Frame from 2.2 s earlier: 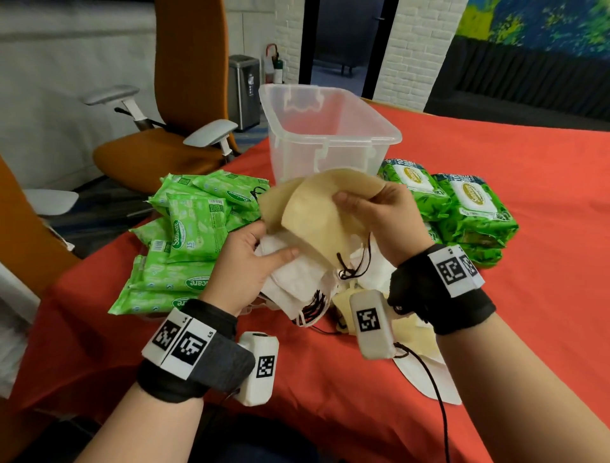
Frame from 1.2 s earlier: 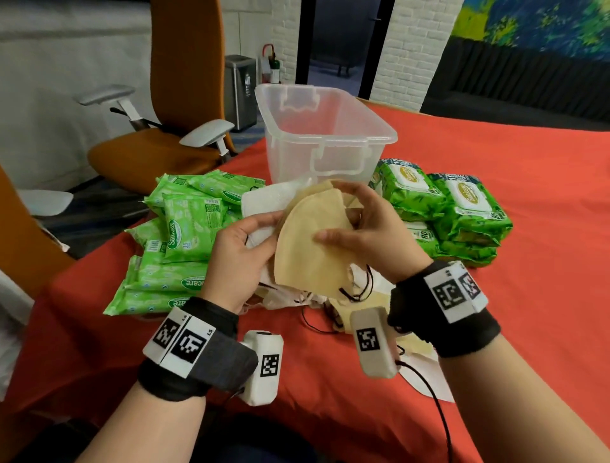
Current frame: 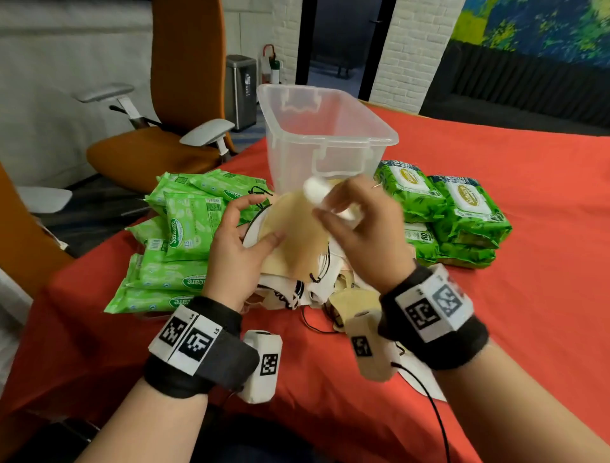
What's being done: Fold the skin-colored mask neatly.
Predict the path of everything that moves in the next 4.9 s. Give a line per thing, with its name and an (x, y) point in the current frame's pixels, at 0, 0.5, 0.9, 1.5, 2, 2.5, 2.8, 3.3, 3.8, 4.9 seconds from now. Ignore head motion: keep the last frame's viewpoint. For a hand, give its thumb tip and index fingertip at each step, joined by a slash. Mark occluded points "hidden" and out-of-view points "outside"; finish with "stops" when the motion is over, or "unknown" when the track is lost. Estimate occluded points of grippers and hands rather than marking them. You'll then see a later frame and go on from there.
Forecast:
stack of white and tan face masks: (291, 248) (296, 247) (301, 248) (299, 245) (279, 240) (278, 232) (294, 247) (287, 249) (277, 248) (303, 253)
left hand: (282, 232)/(272, 202) (292, 246)/(291, 218) (302, 245)/(294, 223) (293, 227)/(292, 222) (266, 225)/(264, 190) (265, 227)/(268, 209) (283, 249)/(297, 235) (280, 240)/(285, 225) (264, 231)/(276, 214) (313, 252)/(291, 199)
right hand: (315, 206)/(326, 209) (313, 222)/(325, 203) (309, 221)/(328, 199) (323, 209)/(326, 205) (307, 264)/(304, 217) (326, 273)/(322, 245) (307, 228)/(311, 199) (344, 250)/(375, 220) (357, 197)/(367, 196) (312, 201)/(333, 205)

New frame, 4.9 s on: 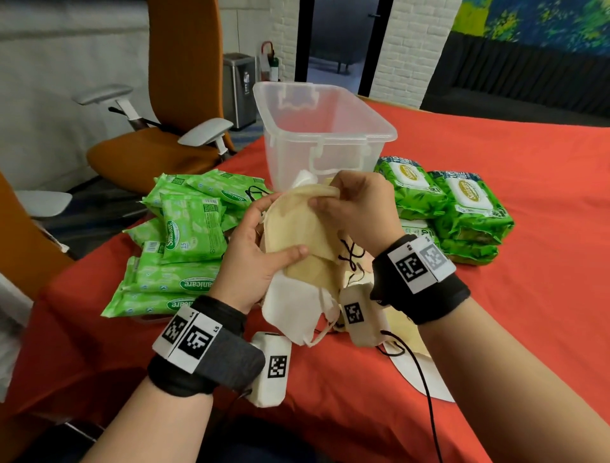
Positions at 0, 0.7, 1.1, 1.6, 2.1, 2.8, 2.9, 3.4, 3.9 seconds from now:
stack of white and tan face masks: (300, 253) (289, 247) (294, 250) (297, 252) (299, 255) (289, 259) (289, 259) (290, 249) (301, 266)
left hand: (310, 252)/(287, 198) (279, 221)/(288, 211) (291, 241)/(292, 218) (300, 247)/(292, 221) (295, 239)/(294, 226) (277, 236)/(274, 220) (276, 233)/(285, 224) (285, 228)/(274, 210) (313, 252)/(302, 232)
right hand: (308, 200)/(330, 204) (298, 236)/(302, 239) (301, 225)/(316, 204) (312, 217)/(318, 195) (322, 183)/(316, 190) (348, 163)/(367, 142) (326, 209)/(339, 178) (318, 217)/(320, 198) (312, 246)/(309, 183)

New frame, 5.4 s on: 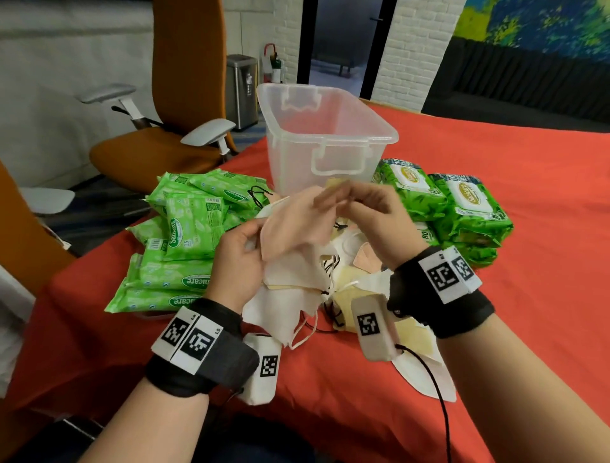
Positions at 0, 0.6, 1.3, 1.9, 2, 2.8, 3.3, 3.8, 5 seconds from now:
stack of white and tan face masks: (291, 267) (287, 263) (294, 260) (291, 257) (291, 258) (278, 246) (269, 241) (279, 253) (293, 265)
skin-colored face mask: (297, 224) (312, 235) (298, 246) (292, 248) (292, 248) (269, 227) (268, 236) (278, 251) hidden
white face mask: hidden hidden hidden hidden hidden (364, 211) (357, 195) (334, 268) (296, 266)
left hand: (280, 235)/(287, 220) (286, 233)/(285, 223) (295, 249)/(297, 232) (298, 246)/(272, 214) (299, 244)/(268, 208) (286, 229)/(282, 220) (264, 224)/(259, 229) (270, 226)/(277, 222) (301, 260)/(284, 217)
right hand: (336, 210)/(318, 209) (321, 208)/(337, 209) (291, 216)/(304, 201) (296, 222)/(319, 221) (296, 229)/(314, 224) (293, 269)/(305, 262) (366, 180)/(382, 190) (324, 228)/(329, 243) (289, 253)/(284, 215)

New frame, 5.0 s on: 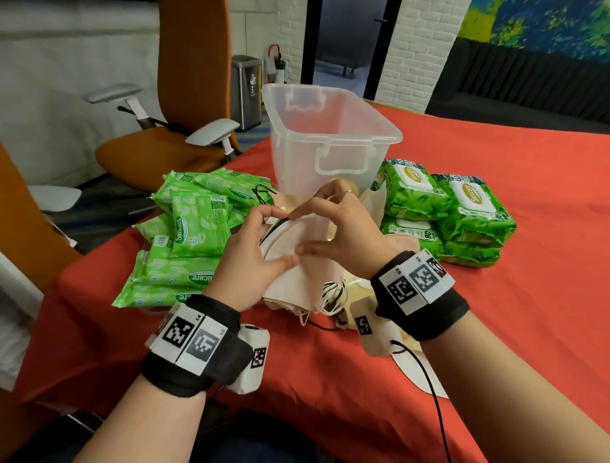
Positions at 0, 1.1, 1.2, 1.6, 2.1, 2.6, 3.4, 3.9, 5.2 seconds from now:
stack of white and tan face masks: (297, 263) (309, 270) (310, 267) (300, 239) (294, 225) (301, 227) (307, 251) (310, 246) (325, 271)
white face mask: (300, 263) (312, 270) (313, 265) (300, 237) (292, 223) (297, 222) (307, 247) hidden hidden
tan face mask with black loops: (361, 302) (361, 302) (361, 302) (361, 302) (361, 302) (361, 302) (435, 176) (395, 201) (344, 279)
left hand: (305, 257)/(289, 214) (310, 246)/(304, 232) (313, 255)/(307, 232) (288, 243)/(298, 202) (287, 225)/(277, 209) (293, 228)/(295, 216) (301, 222)/(309, 227) (312, 236)/(299, 198) (329, 261)/(324, 221)
right hand: (294, 251)/(289, 213) (300, 249)/(315, 238) (300, 247)/(315, 228) (301, 269)/(305, 208) (342, 251)/(336, 232) (350, 263)/(353, 254) (409, 193)/(408, 187) (374, 210)/(379, 180) (321, 256)/(326, 235)

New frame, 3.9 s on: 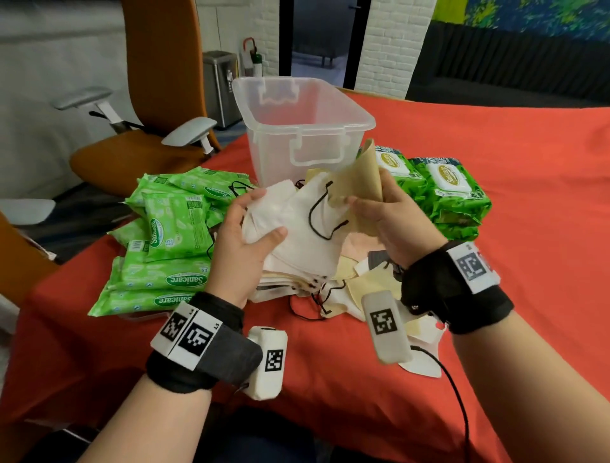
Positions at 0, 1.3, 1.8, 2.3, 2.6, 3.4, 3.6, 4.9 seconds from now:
stack of white and tan face masks: (286, 239) (303, 262) (300, 232) (286, 243) (288, 243) (294, 247) (296, 225) (305, 247)
tan face mask with black loops: (360, 186) (315, 267) (300, 233) (285, 245) (287, 245) (291, 250) (294, 225) (310, 251)
left hand: (288, 229)/(270, 191) (306, 252)/(298, 212) (268, 216)/(286, 212) (271, 221)/(284, 215) (270, 220)/(281, 212) (289, 225)/(273, 184) (249, 200)/(248, 194) (298, 244)/(308, 225)
right hand: (348, 198)/(351, 167) (298, 247)/(302, 227) (313, 206)/(329, 195) (294, 227)/(305, 234) (309, 216)/(323, 238) (286, 220)/(305, 171) (306, 202)/(327, 164) (381, 352)/(378, 272)

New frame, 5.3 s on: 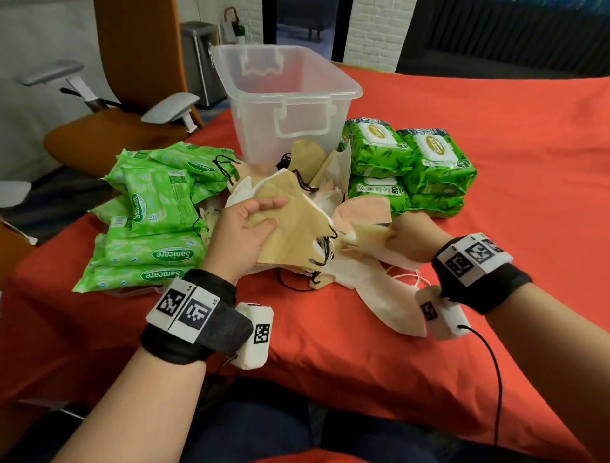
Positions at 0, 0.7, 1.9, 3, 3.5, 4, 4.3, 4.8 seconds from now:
stack of white and tan face masks: (286, 221) (290, 217) (274, 207) (270, 182) (270, 182) (269, 179) (268, 176) (256, 183)
white face mask: (381, 250) (305, 250) (326, 151) (294, 224) (300, 233) (303, 220) (296, 223) (302, 196)
black face mask: (363, 243) (342, 269) (304, 226) (281, 190) (275, 197) (276, 192) (300, 199) (346, 212)
left hand: (276, 219)/(287, 201) (302, 221)/(292, 192) (261, 177)/(273, 176) (276, 193)/(277, 183) (280, 213)/(277, 183) (277, 209)/(277, 182) (283, 213)/(279, 185) (258, 183)/(272, 186)
right hand: (390, 238)/(398, 249) (316, 214)/(314, 195) (352, 149)/(357, 137) (285, 209)/(285, 212) (288, 222)/(293, 199) (291, 215)/(305, 204) (283, 217)/(296, 181) (304, 192)/(316, 177)

